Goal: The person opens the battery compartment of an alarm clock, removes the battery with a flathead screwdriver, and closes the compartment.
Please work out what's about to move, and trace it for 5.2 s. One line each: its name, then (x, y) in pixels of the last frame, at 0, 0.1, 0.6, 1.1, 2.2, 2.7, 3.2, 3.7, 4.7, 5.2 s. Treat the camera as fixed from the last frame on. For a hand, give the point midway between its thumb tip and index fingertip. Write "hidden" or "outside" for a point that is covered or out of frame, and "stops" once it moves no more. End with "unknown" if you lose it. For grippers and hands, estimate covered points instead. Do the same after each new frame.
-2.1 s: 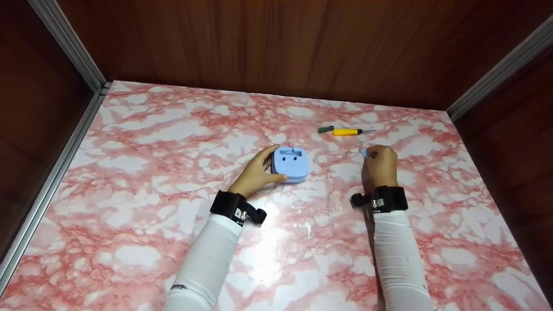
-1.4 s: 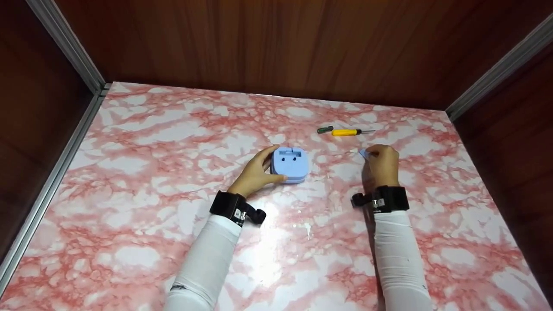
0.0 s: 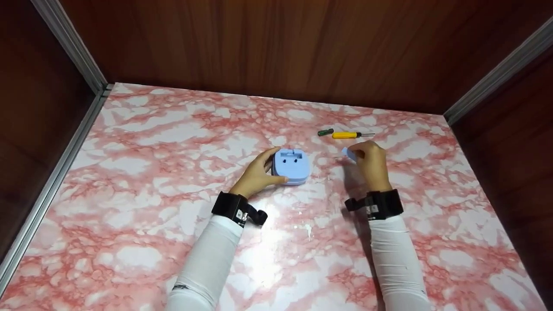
small blue battery cover: (349, 153) (347, 154) (321, 150) (302, 148) (288, 153) stops
right hand: (359, 149) (355, 149) (326, 144) (309, 142) (294, 147) (294, 148) stops

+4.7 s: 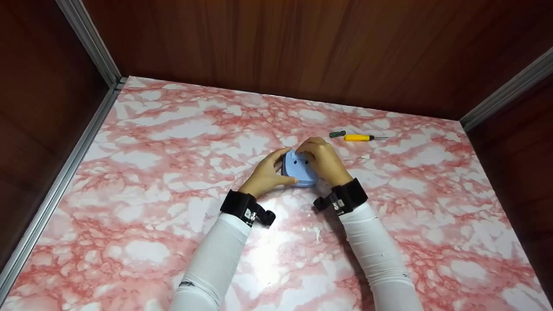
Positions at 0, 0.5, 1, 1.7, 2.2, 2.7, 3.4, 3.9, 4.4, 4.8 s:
light blue alarm clock: (301, 168) (301, 168) (301, 168) (301, 168) (301, 168) (301, 168) (300, 167) (302, 164) (302, 157) (302, 154)
left hand: (299, 161) (299, 161) (299, 161) (299, 161) (299, 162) (299, 161) (299, 162) (299, 157) (292, 148) (291, 146)
right hand: (305, 150) (302, 151) (302, 152) (308, 149) (316, 147) (313, 159) (313, 163) (316, 159) (319, 151) (320, 149)

